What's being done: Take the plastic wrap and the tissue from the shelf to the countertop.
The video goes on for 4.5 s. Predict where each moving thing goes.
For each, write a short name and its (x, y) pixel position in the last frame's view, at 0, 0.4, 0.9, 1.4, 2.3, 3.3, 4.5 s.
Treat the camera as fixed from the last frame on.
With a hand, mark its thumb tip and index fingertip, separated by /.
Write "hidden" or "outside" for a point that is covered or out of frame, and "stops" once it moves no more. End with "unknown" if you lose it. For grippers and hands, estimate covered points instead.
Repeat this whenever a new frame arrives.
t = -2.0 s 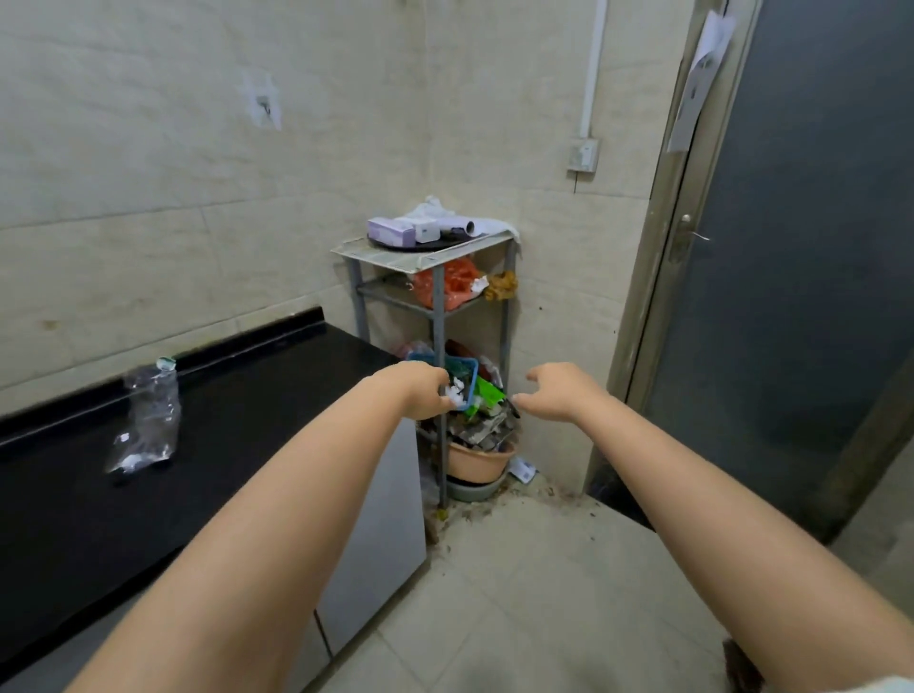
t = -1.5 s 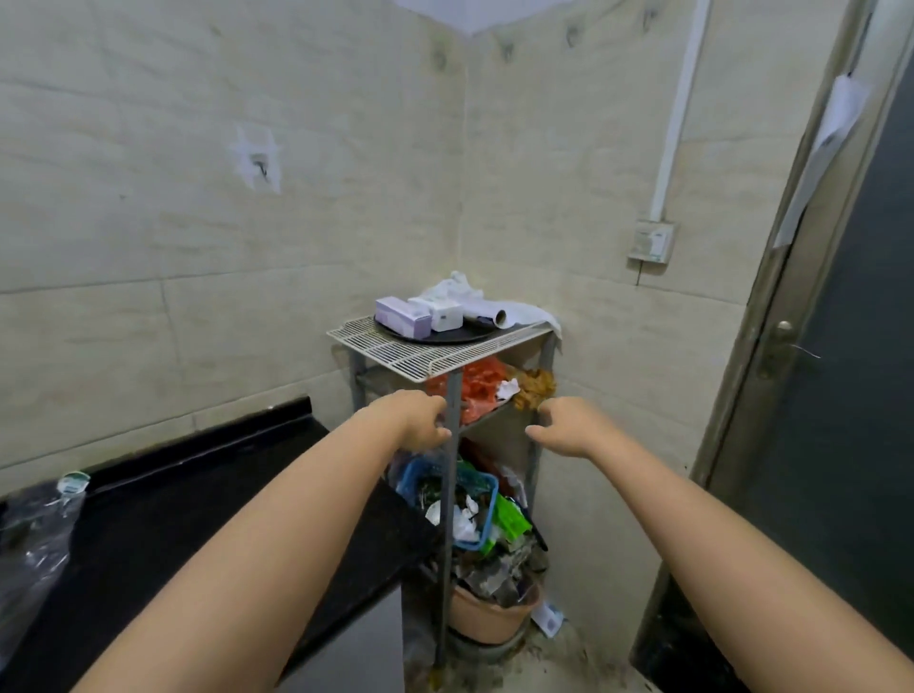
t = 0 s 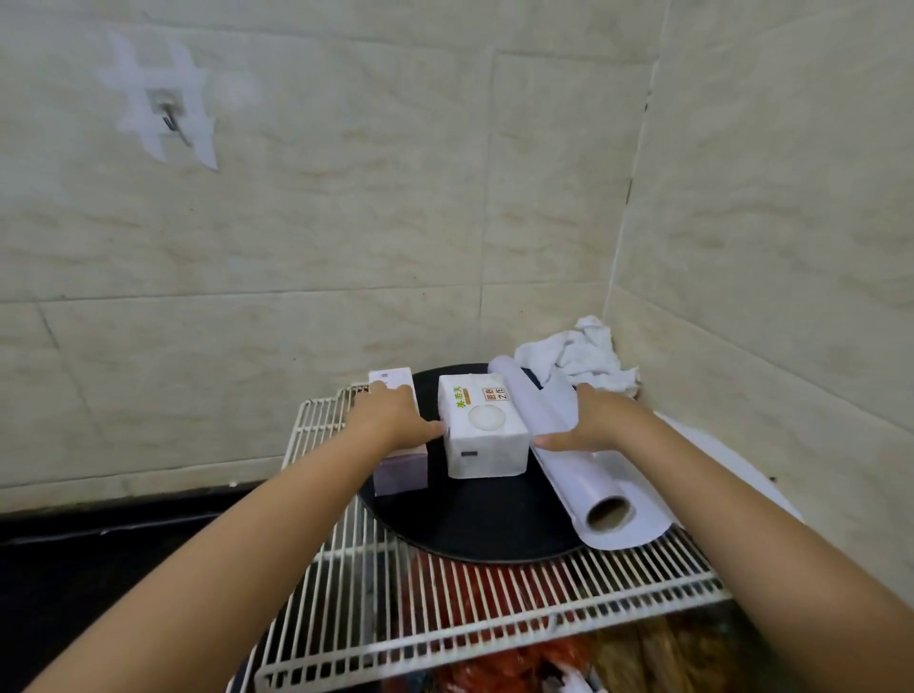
full white tissue pack: (483, 423) (485, 424) (483, 427) (492, 427) outside hidden outside
thick plastic wrap roll: (560, 443) (544, 424) (556, 421) (614, 405) outside outside outside
printed paper wrapper sheet: (600, 493) (582, 488) (572, 447) (632, 432) outside outside outside
left hand: (441, 425)/(403, 402) (493, 413)/(472, 392) (524, 422)/(473, 380) (517, 435)/(482, 381) outside unknown
right hand: (527, 446)/(569, 398) (548, 479)/(568, 452) (569, 470)/(589, 438) (617, 446)/(649, 414) outside outside outside

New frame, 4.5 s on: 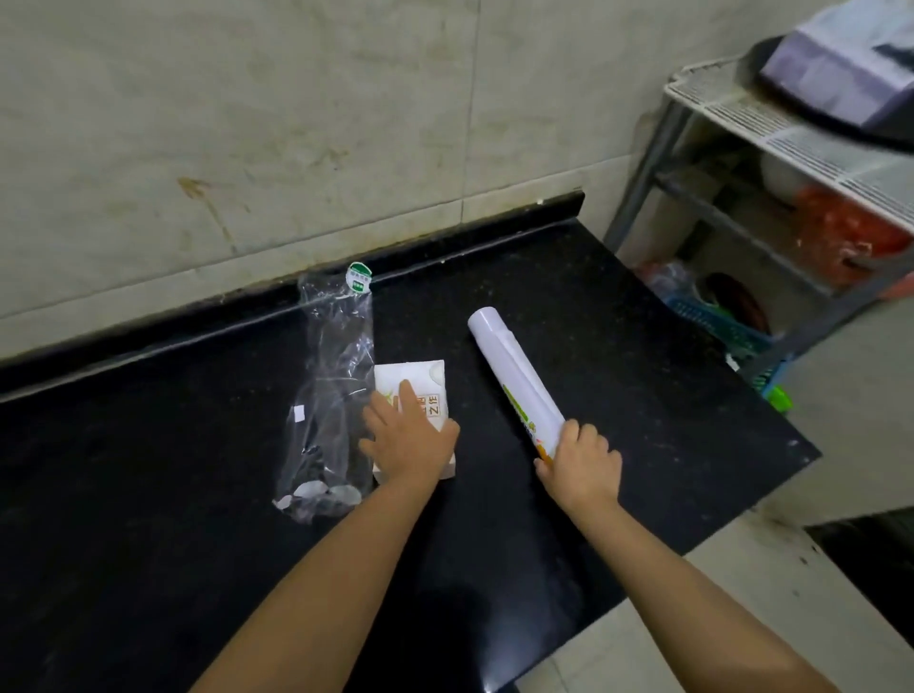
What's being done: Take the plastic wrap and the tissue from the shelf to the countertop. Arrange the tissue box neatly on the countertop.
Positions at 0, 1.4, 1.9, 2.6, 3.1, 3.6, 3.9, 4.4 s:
thick plastic wrap roll: (524, 396) (528, 415) stops
printed paper wrapper sheet: (534, 417) hidden hidden (545, 438) stops
long white and purple box: (845, 69) (845, 69) (846, 77) (891, 79) (868, 578) (629, 622) (542, 535) (489, 508)
left hand: (450, 420)/(402, 383) outside (913, 70)/(851, 50) outside/(905, 39) outside/(865, 559) (672, 636)/(601, 619) (573, 563)/(511, 528) (516, 526)/(471, 492)
right hand: (533, 459)/(570, 430) outside outside outside/(900, 37) (885, 464)/(831, 432) (681, 510)/(647, 482) (628, 478)/(601, 453) (610, 487)/(596, 456)

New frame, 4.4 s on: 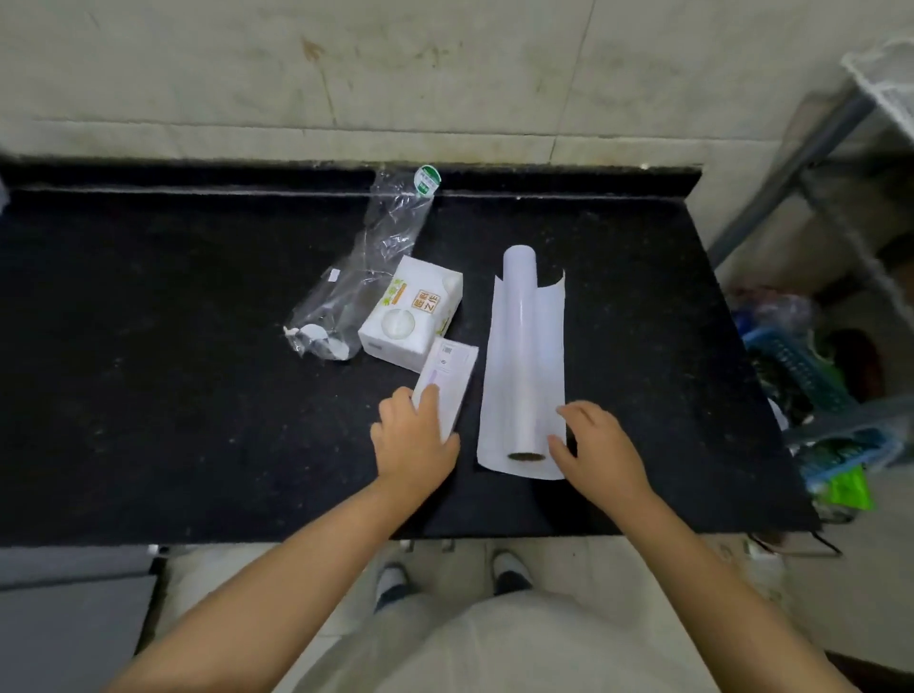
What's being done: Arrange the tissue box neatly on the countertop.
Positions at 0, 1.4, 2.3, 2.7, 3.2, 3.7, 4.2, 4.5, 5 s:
full white tissue pack: (411, 313) (414, 312) outside outside outside outside outside outside outside
left hand: (452, 428)/(428, 385) (445, 321)/(411, 267) outside outside outside outside outside outside outside
right hand: (550, 436)/(557, 409) (500, 334)/(512, 306) (109, 481)/(108, 428) outside outside outside outside outside outside

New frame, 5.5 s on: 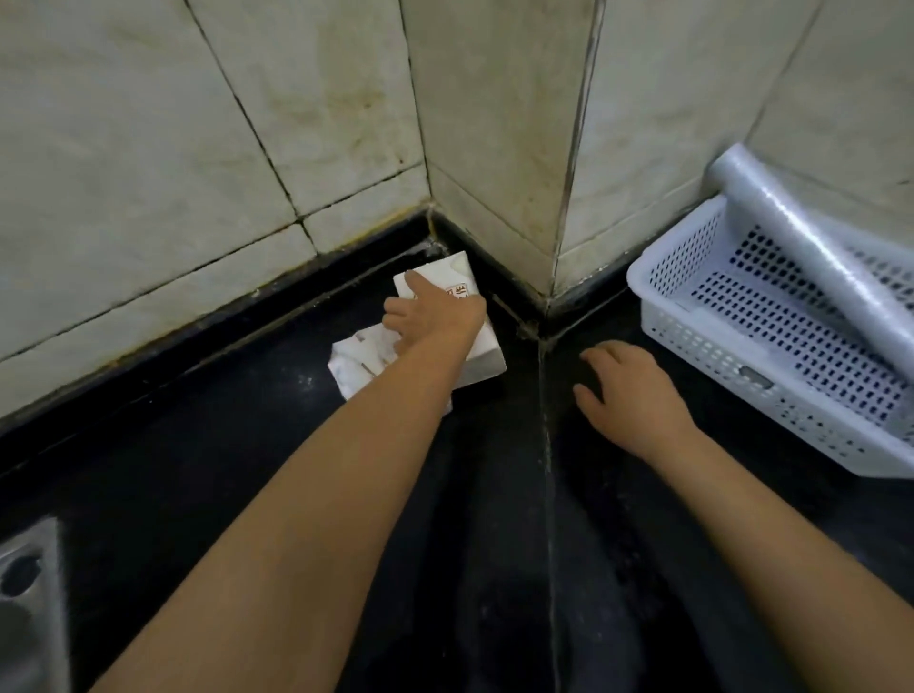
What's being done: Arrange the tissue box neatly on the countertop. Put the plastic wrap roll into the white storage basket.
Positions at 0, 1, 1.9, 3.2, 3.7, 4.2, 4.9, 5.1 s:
full white tissue pack: (451, 320) (482, 312) stops
opened crumpled tissue pack: (368, 363) (389, 383) (412, 344) stops
left hand: (476, 297)/(408, 276) (384, 402)/(354, 384) (471, 426)/(460, 393) unknown
right hand: (572, 383)/(580, 348) (488, 369)/(490, 333) (540, 428)/(557, 374) unknown

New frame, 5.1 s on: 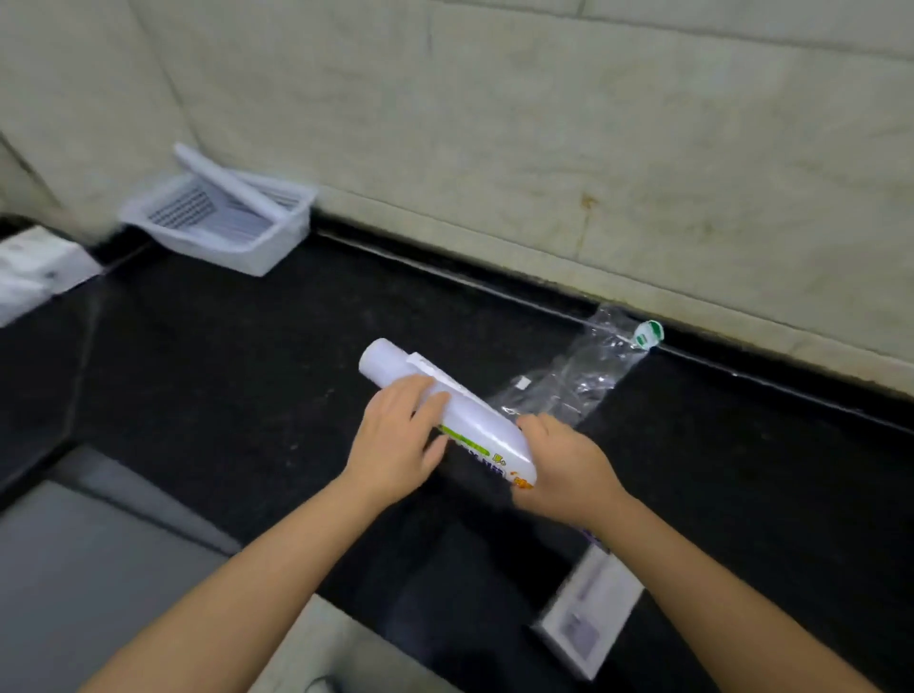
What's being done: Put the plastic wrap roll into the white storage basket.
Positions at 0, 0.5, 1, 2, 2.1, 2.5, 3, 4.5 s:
thick plastic wrap roll: (464, 421) (168, 442) (171, 389) (177, 369) (178, 370) (184, 331) (219, 183) (235, 171)
printed paper wrapper sheet: (488, 440) (241, 452) (245, 400) (279, 393) (284, 391) (289, 404) stops
left hand: (423, 471)/(429, 419) (73, 481)/(77, 465) (104, 379)/(110, 358) (128, 361)/(148, 346) (128, 363)/(145, 347) (84, 299)/(93, 283) (149, 203)/(148, 183) (184, 215)/(198, 194)
right hand: (510, 484)/(514, 434) (222, 479)/(222, 429) (221, 411)/(217, 375) (210, 374)/(217, 351) (204, 379)/(216, 349) (192, 353)/(211, 320) (223, 215)/(236, 193) (234, 185)/(245, 172)

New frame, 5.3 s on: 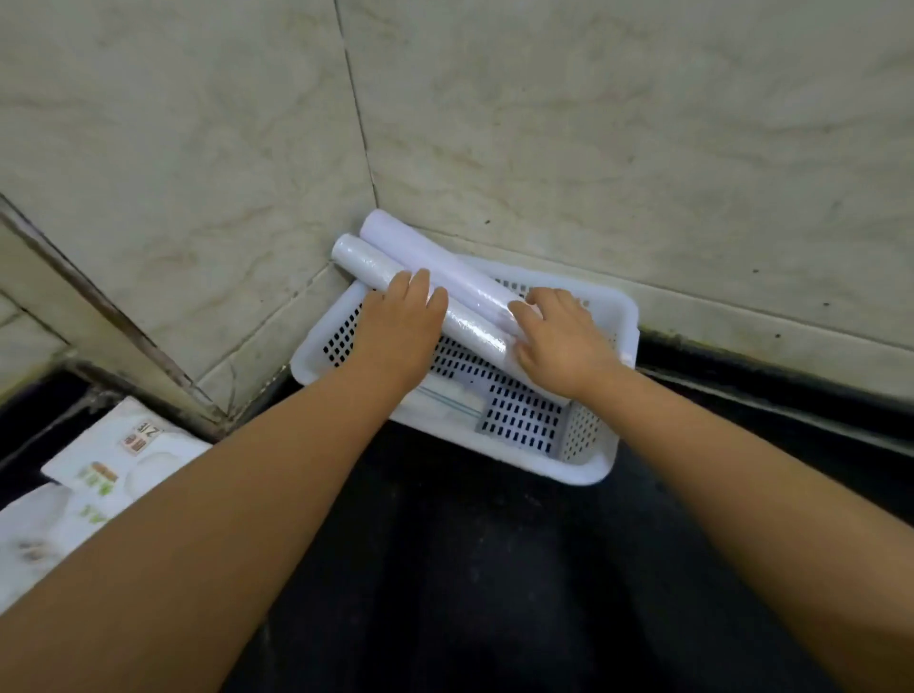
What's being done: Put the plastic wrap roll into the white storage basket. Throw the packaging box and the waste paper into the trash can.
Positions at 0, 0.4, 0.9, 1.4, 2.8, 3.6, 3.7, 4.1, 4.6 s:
thick plastic wrap roll: (460, 283) (480, 293) stops
left hand: (411, 334)/(433, 284) (579, 661)/(560, 576) outside unknown
right hand: (515, 338)/(513, 301) (726, 664)/(704, 593) outside unknown

